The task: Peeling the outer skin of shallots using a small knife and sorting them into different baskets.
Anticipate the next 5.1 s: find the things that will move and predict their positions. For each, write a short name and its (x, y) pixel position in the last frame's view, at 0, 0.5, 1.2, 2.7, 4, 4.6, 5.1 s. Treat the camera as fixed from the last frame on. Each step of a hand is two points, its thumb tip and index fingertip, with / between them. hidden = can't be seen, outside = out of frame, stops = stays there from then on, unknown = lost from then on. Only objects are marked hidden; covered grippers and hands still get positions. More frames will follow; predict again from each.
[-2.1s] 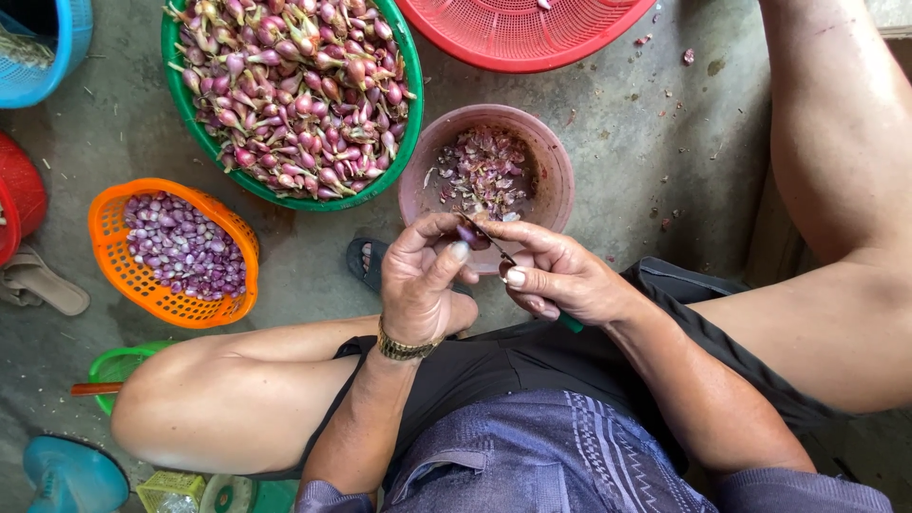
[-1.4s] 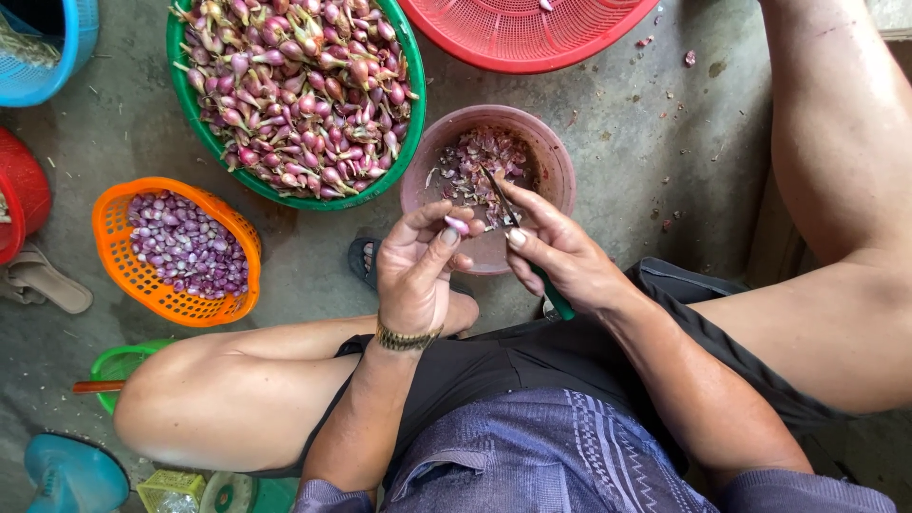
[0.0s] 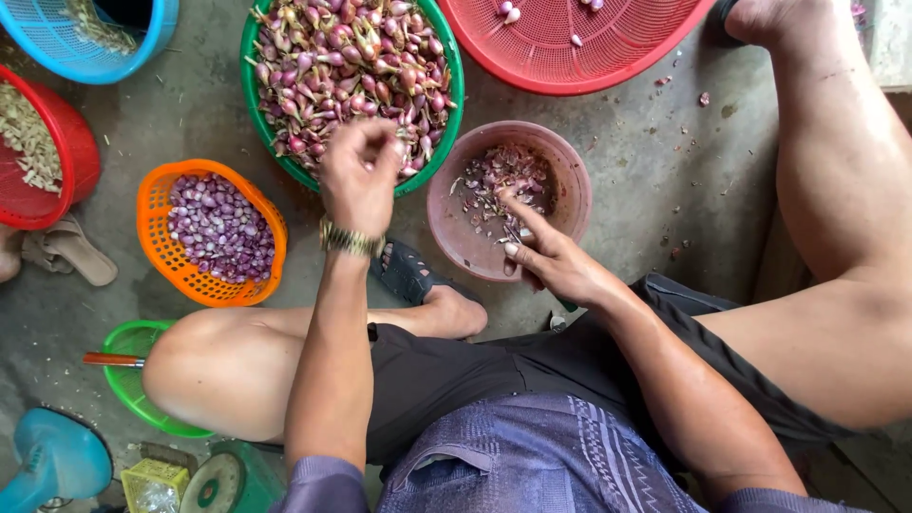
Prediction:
small knife with green handle: (534, 259) (528, 276) (523, 266) (531, 266) (538, 262) (532, 266) (544, 245)
small purple shallot: (389, 144) (482, 243) (485, 240) (503, 248) (493, 226) (490, 233) (474, 226)
left hand: (395, 146)/(395, 129) (486, 251)/(475, 229) (496, 246)/(482, 234) (506, 240)/(503, 234) (492, 235)/(482, 211) (493, 240)/(478, 225) (470, 231)/(465, 218)
right hand: (512, 248)/(503, 200) (522, 276)/(496, 226) (519, 272)/(496, 232) (524, 265)/(503, 229) (530, 264)/(510, 219) (526, 271)/(502, 223) (537, 245)/(525, 194)

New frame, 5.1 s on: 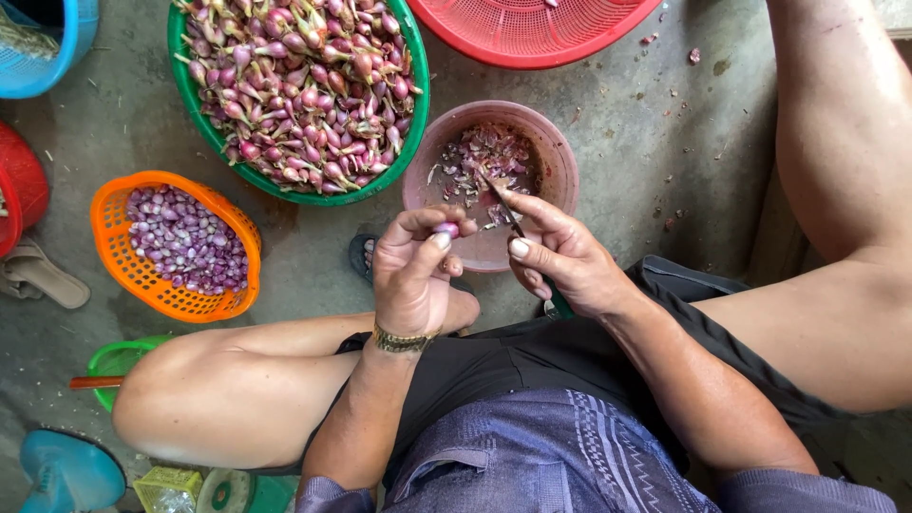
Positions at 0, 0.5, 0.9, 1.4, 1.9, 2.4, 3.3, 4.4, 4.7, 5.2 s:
small knife with green handle: (524, 245) (534, 244) (554, 226) (554, 220) (528, 256) (520, 258) (536, 228) (512, 268) (517, 267) (531, 257)
small purple shallot: (447, 229) (478, 133) hidden hidden hidden hidden hidden hidden hidden hidden
small purple shallot: hidden hidden hidden hidden hidden hidden (500, 247) (464, 242) (472, 242) (464, 223)
left hand: (444, 236)/(437, 221) (468, 130)/(476, 100) (485, 196)/(488, 184) (470, 220)/(481, 187) (366, 129)/(357, 118) (353, 110)/(352, 111) (502, 253)/(498, 235) (480, 249)/(466, 242) (485, 247)/(470, 246) (453, 224)/(462, 207)
right hand: (517, 246)/(500, 190) (535, 196)/(500, 198) (573, 176)/(512, 187) (538, 196)/(513, 188) (500, 238)/(493, 185) (495, 241)/(486, 190) (503, 248)/(515, 167) (515, 281)/(480, 229) (517, 278)/(482, 232) (529, 256)/(502, 211)

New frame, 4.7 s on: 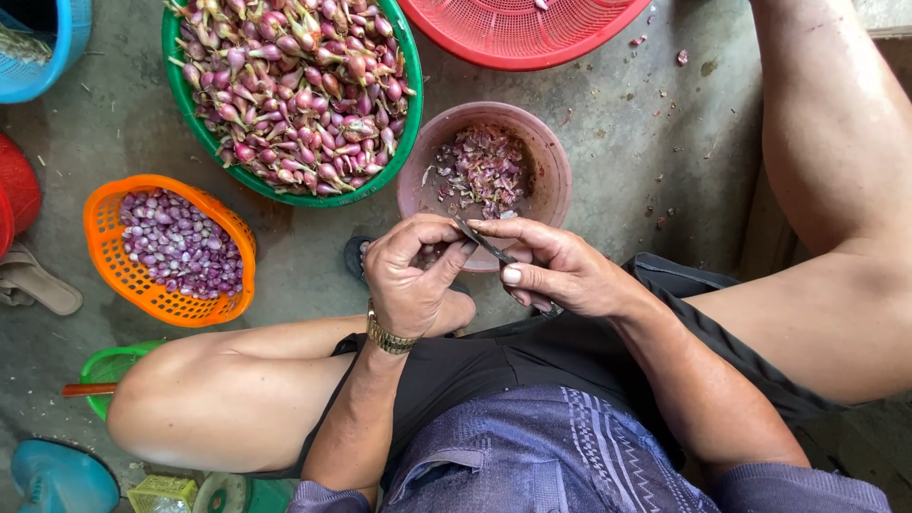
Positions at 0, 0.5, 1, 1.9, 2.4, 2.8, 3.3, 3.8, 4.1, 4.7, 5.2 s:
small knife with green handle: (507, 264) (521, 253) (509, 267) (512, 272) (516, 269) (515, 264) (516, 259) (526, 233) (524, 240) (502, 268) (499, 270)
small purple shallot: (462, 239) (454, 221) (464, 237) (461, 235) (461, 233) (466, 233) (465, 231) (468, 189) hidden hidden hidden
left hand: (475, 244)/(460, 243) (443, 222)/(452, 205) (473, 236)/(460, 237) (463, 240)/(453, 232) (460, 237)/(452, 232) (466, 233)/(456, 221) (457, 231)/(450, 225) (459, 189)/(454, 183) (461, 67)/(471, 61) (465, 246)/(440, 224) (466, 250)/(447, 236)
right hand: (508, 275)/(472, 229) (519, 252)/(491, 208) (508, 273)/(477, 227) (509, 279)/(475, 233) (514, 280)/(476, 228) (511, 269)/(479, 224) (509, 262)/(484, 214) (514, 216)/(503, 161) (510, 219)/(503, 166) (500, 265)/(462, 222) (501, 281)/(461, 227)

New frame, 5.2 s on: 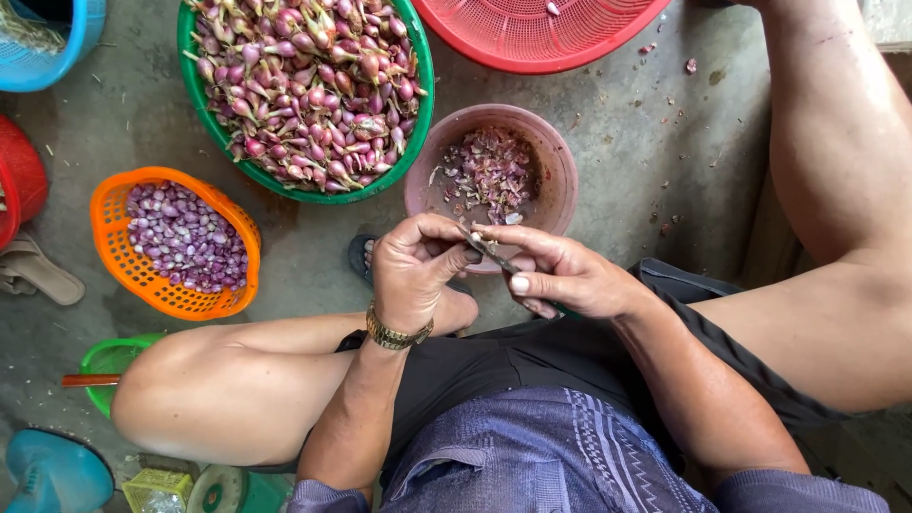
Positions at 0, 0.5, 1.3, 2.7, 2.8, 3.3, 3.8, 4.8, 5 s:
small knife with green handle: (513, 272) (514, 268) (520, 269) (524, 272) (523, 270) (521, 274) (521, 265) (535, 248) (527, 248)
small purple shallot: (469, 248) (469, 243) (464, 233) (475, 241) (474, 240) (470, 236) (474, 236) (466, 226) (482, 152)
left hand: (479, 252)/(460, 238) (477, 251)/(460, 237) (456, 229)/(454, 220) (470, 241)/(465, 234) (470, 242)/(469, 237) (468, 240)/(463, 231) (468, 237)/(464, 230) (461, 225)/(459, 211) (468, 165)/(460, 144)
right hand: (515, 283)/(477, 228) (518, 285)/(484, 229) (523, 281)/(491, 223) (520, 279)/(484, 229) (524, 275)/(491, 230) (521, 286)/(485, 232) (522, 272)/(489, 226) (522, 235)/(507, 185) (515, 223)/(495, 187)

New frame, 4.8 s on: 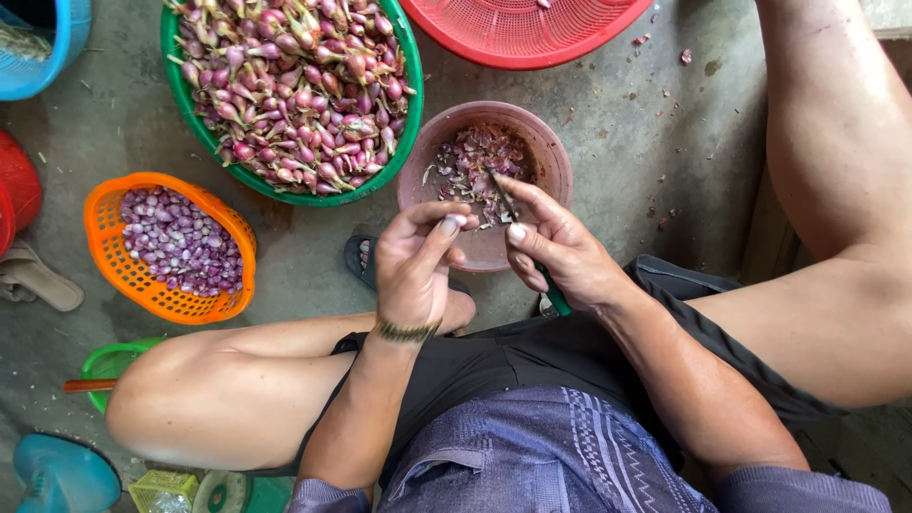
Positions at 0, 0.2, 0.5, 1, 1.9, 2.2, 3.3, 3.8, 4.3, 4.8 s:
small knife with green handle: (527, 242) (520, 242) (535, 217) (510, 254) (505, 267) (501, 263) (514, 260) (506, 260) (513, 257) (515, 253)
small purple shallot: (457, 221) (472, 146) hidden hidden hidden hidden hidden hidden hidden hidden
small purple shallot: hidden hidden hidden (299, 114) (454, 224) (456, 225) (449, 219) (468, 232) (458, 223) (466, 223)
left hand: (452, 221)/(449, 206) (458, 159)/(449, 137) (285, 128)/(277, 122) (311, 120)/(298, 108) (450, 231)/(446, 216) (461, 235)/(450, 215) (438, 212)/(440, 205) (473, 232)/(460, 230) (456, 227)/(450, 212) (461, 231)/(455, 216)
right hand: (514, 229)/(498, 179) (507, 217)/(486, 181) (506, 217)/(497, 228) (494, 239)/(475, 186) (505, 270)/(467, 214) (503, 272)/(468, 217) (516, 266)/(488, 212) (507, 263)/(479, 224) (513, 258)/(484, 211) (512, 257)/(482, 212)

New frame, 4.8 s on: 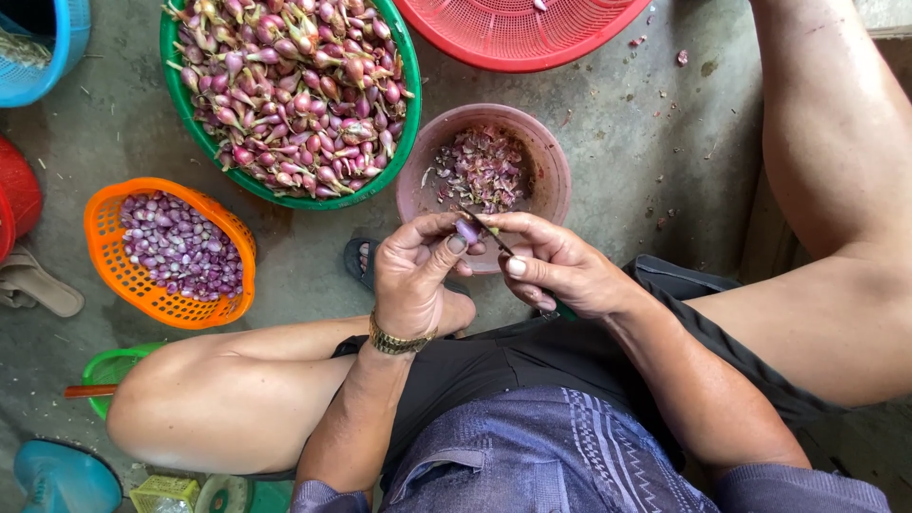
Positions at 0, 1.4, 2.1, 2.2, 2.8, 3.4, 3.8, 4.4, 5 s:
small knife with green handle: (516, 261) (521, 236) (511, 259) (504, 246) (504, 272) (504, 257) (515, 252) (505, 259) (512, 255)
small purple shallot: (466, 231) (465, 141) hidden hidden hidden hidden hidden hidden hidden
small purple shallot: hidden hidden (309, 115) (336, 137) (454, 227) (466, 236) (475, 228) (461, 227) (482, 241)
left hand: (461, 239)/(455, 225) (455, 139)/(454, 121) (315, 122)/(305, 105) (356, 142)/(338, 126) (453, 237)/(443, 216) (476, 246)/(458, 231) (481, 241)/(474, 219) (472, 233)/(448, 217) (486, 239)/(477, 232)
right hand: (513, 265)/(482, 221) (510, 222)/(498, 177) (497, 243)/(485, 192) (498, 240)/(476, 192) (503, 280)/(468, 218) (505, 271)/(477, 224) (512, 253)/(490, 216) (508, 278)/(481, 219) (505, 255)/(488, 224)

